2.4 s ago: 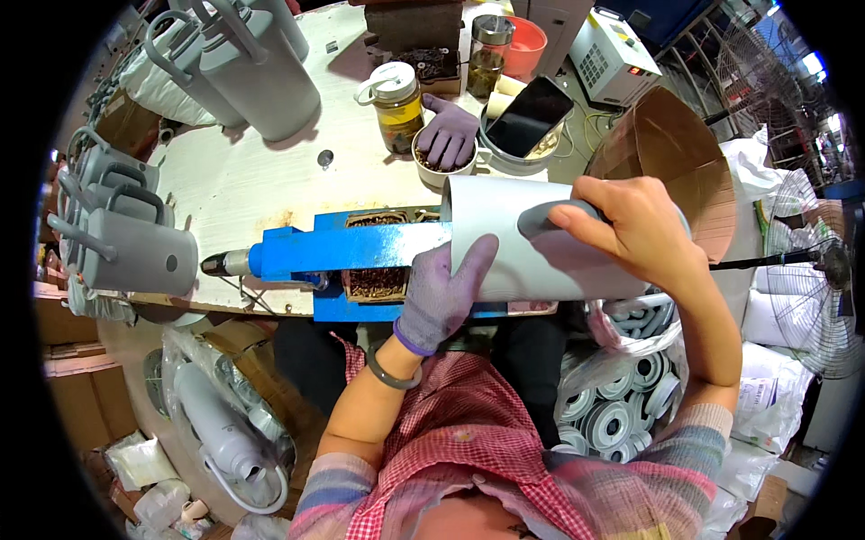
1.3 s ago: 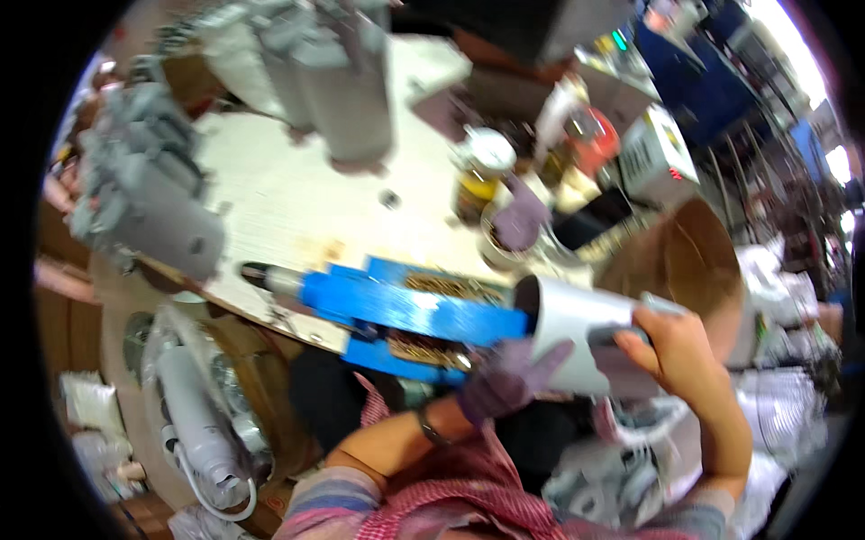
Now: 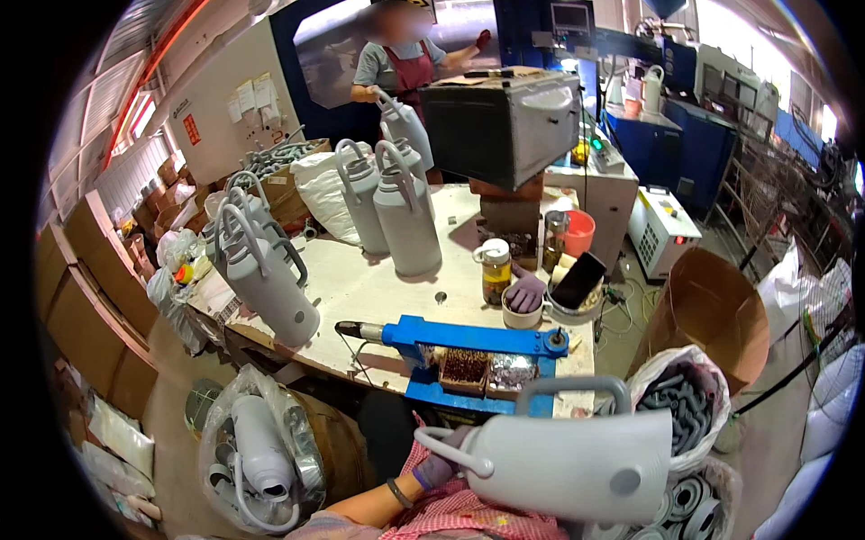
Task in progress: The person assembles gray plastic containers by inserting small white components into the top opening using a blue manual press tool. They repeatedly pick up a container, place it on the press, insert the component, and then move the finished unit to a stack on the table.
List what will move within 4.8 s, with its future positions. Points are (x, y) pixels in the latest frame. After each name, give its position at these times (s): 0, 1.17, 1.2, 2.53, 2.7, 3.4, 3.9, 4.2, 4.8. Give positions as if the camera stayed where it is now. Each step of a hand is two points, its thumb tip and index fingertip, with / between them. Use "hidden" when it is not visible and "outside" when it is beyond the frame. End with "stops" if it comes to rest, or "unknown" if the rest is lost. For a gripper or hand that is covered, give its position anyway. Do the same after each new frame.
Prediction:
gray plastic flask shell: (568, 466) (421, 411) (424, 416) (388, 449) (364, 434) (241, 360) (268, 324) (305, 293) (317, 269)
gray plastic flask shell: (408, 223) (408, 223) (408, 223) (408, 223) (408, 223) (408, 223) (408, 223) (408, 223) (427, 193)
round gray base cap: hidden outside outside (511, 420) (511, 404) (301, 382) (309, 371) (342, 350) (347, 314)
left hand: (479, 450)/(487, 435) (320, 415)/(332, 404) (317, 418)/(330, 406) (300, 447)/(325, 447) (253, 438)/(269, 426) (190, 335)/(182, 318) (270, 344)/(234, 338) (332, 329)/(288, 319) (297, 317)/(292, 305)
right hand: (651, 518)/(660, 519) outside outside (484, 504)/(496, 427) (501, 495)/(486, 406) (472, 348)/(460, 328) (447, 278)/(442, 246) (414, 156)/(428, 151) (534, 72)/(508, 86)

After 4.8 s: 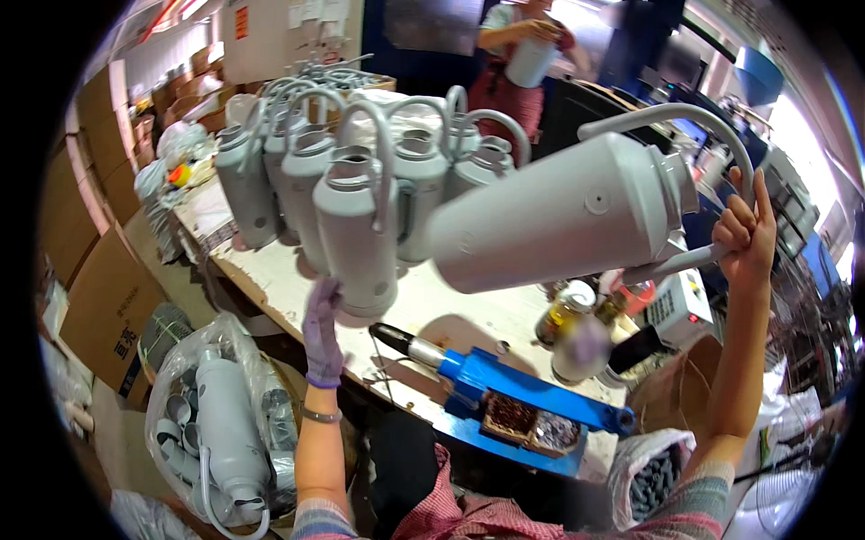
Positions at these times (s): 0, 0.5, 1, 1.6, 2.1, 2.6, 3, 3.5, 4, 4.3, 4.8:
gray plastic flask shell: (561, 213) (586, 453) (668, 486) (674, 476) (644, 479) (636, 469) (670, 476) (651, 484) (652, 488) (656, 486) (649, 477)
small brass rivet: hidden hidden hidden (524, 427) (626, 415) stops
small silver washer: hidden hidden hidden hidden hidden hidden hidden hidden (579, 404) (577, 407) (611, 407)
left hand: (328, 305)/(317, 279) (477, 464)/(490, 449) (518, 413)/(514, 396) (524, 423)/(521, 416) (619, 414)/(619, 405) (629, 418)/(631, 409) (552, 441)/(556, 424) (552, 437)/(563, 428) (568, 412)/(579, 397) (560, 416)/(573, 402) (597, 416)/(603, 402)
right hand: (755, 176)/(728, 170) (746, 494)/(755, 427) (715, 534)/(710, 522) (703, 524)/(699, 512) (698, 522)/(694, 509) (695, 517)/(691, 505) (696, 532)/(694, 518) outside/(682, 534) outside outside outside/(685, 531)

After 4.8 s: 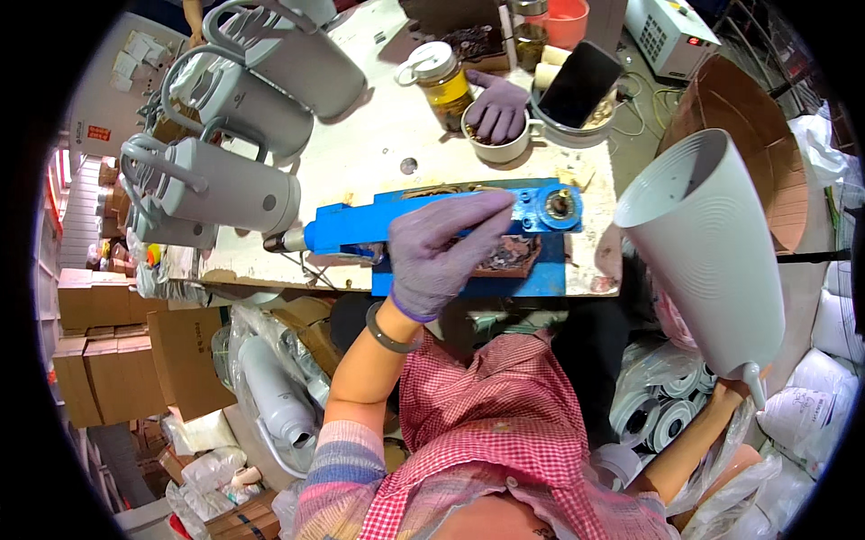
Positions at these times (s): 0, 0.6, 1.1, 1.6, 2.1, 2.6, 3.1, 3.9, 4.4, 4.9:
gray plastic flask shell: (710, 254) (693, 257) (615, 225) (484, 207) (482, 206) (481, 223) (458, 222) (446, 203) (475, 208) (469, 215)
dark gray side handle: hidden hidden hidden hidden hidden hidden hidden (773, 314) (750, 316) (456, 77)
small silver washer: (516, 200) (568, 199) hidden hidden hidden hidden hidden hidden hidden hidden
left hand: (494, 223)/(493, 198) (556, 204)/(556, 177) (474, 265)/(477, 233) (356, 253)/(371, 260) (351, 259)/(350, 239) (364, 277)/(351, 258) (341, 263)/(337, 257) (339, 254)/(336, 243) (359, 240)/(368, 227) (377, 240)/(382, 232)
right hand: (770, 366)/(762, 346) (774, 347)/(765, 328) (773, 243)/(753, 207) (646, 210)/(628, 170) (641, 217)/(625, 175) (634, 222)/(617, 177) (719, 271)/(738, 261) (768, 305)/(778, 307) (752, 302)/(752, 300) (507, 84)/(481, 79)

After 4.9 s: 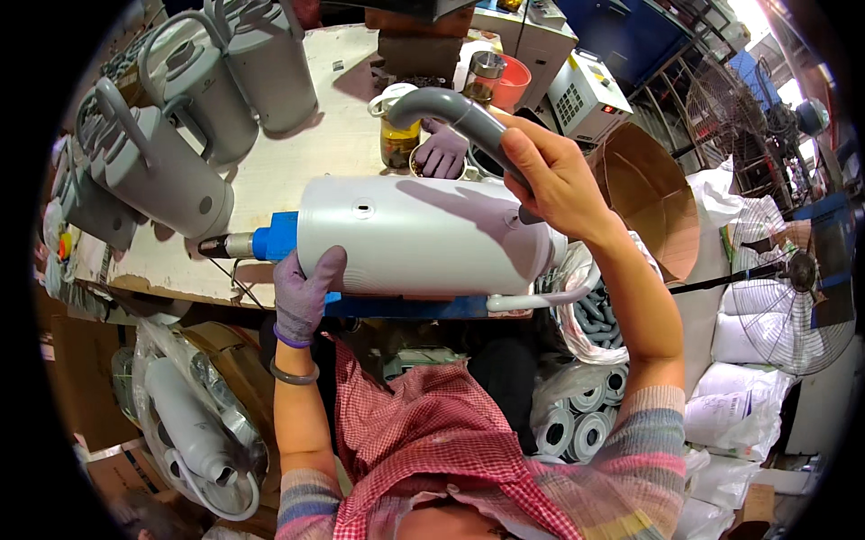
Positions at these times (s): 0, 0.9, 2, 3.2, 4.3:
gray plastic flask shell: (422, 236) (409, 228) (447, 248) (572, 269) (570, 280)
dark gray side handle: (466, 119) (428, 154) (464, 152) (635, 249) (634, 258)
left hand: (339, 250)/(335, 246) (348, 257)/(345, 251) (318, 281)/(313, 263) (503, 231)/(505, 218) (391, 251)/(393, 233)
right hand: (508, 134)/(478, 125) (458, 158)/(444, 158) (458, 162)/(469, 149) (638, 259)/(635, 250) (642, 267)/(635, 258)

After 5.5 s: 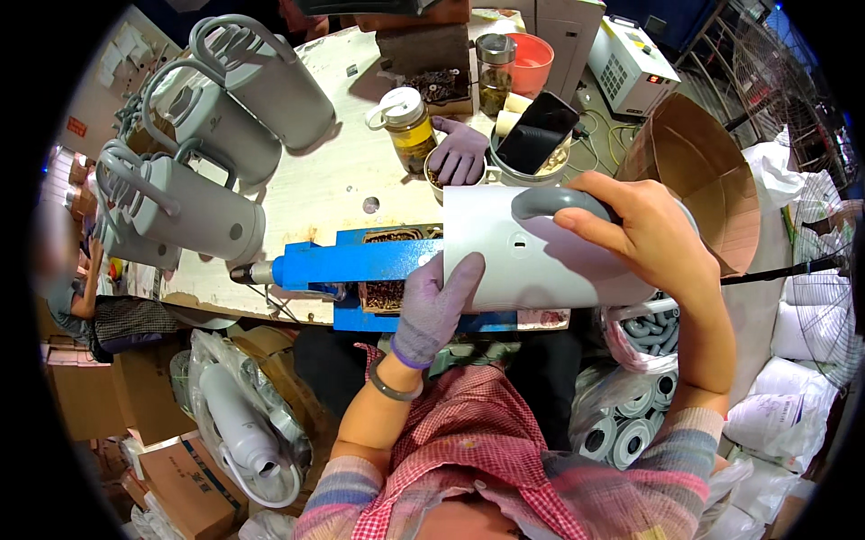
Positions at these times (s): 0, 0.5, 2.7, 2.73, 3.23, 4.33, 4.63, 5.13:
gray plastic flask shell: (547, 250) (548, 259) (572, 447) (558, 444) (470, 401) (311, 403) (279, 406) (192, 427)
round gray base cap: hidden hidden hidden hidden (675, 431) (443, 369) (318, 397) (207, 359)
dark gray side handle: (568, 202) (555, 221) (643, 409) (629, 410) (488, 374) (196, 492) (155, 426) hidden
left hand: (470, 256)/(479, 247) (486, 255)/(490, 261) (500, 424)/(511, 393) (485, 424)/(494, 393) (366, 400)/(374, 381) (231, 454)/(201, 443) (218, 453)/(213, 435) (176, 502)/(161, 490)
right hand: (568, 220)/(581, 204) (553, 223)/(589, 221) (635, 404)/(650, 390) (633, 413)/(649, 397) (661, 442)/(668, 436) (472, 326)/(387, 268) (416, 504)/(343, 412) (233, 364)/(208, 304)

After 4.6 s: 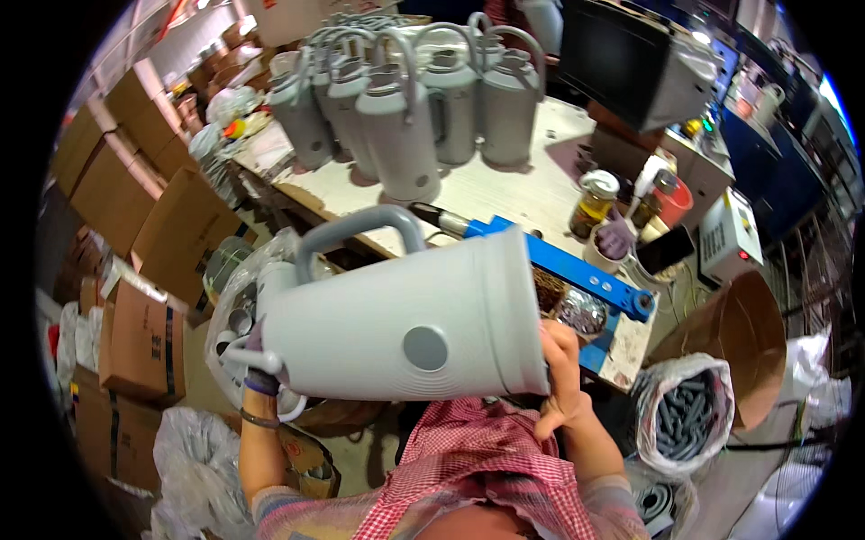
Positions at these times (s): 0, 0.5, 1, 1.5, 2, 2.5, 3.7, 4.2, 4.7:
gray plastic flask shell: (399, 138) (399, 138) (399, 138) (399, 138) (399, 138) (399, 138) (380, 132) (390, 140) (390, 140)
gray plastic flask shell: (392, 324) (318, 271) (349, 301) (354, 278) (342, 330) (311, 157) (317, 136) stops
gray plastic flask shell: (508, 112) (508, 112) (508, 112) (508, 112) (508, 112) (508, 112) (599, 138) (576, 339) (688, 408)
round gray base cap: (520, 310) (447, 226) (458, 274) (436, 229) (461, 316) (329, 195) (336, 184) stops
dark gray side handle: (354, 223) (239, 196) (285, 200) (297, 202) (306, 264) (348, 127) (335, 138) stops
left hand: (260, 326)/(268, 310) (193, 322)/(183, 299) (242, 317)/(238, 311) (243, 323)/(255, 311) (207, 300)/(215, 288) (298, 102)/(284, 95) (403, 184)/(405, 164) (468, 346)/(474, 315) (546, 303)/(549, 280)
right hand: (554, 424)/(541, 327) (535, 235)/(475, 197) (505, 193)/(472, 175) (511, 189)/(468, 165) (517, 218)/(489, 197) (472, 194)/(469, 171) (779, 95)/(751, 120) (705, 390)/(738, 333) (712, 493)/(714, 476)

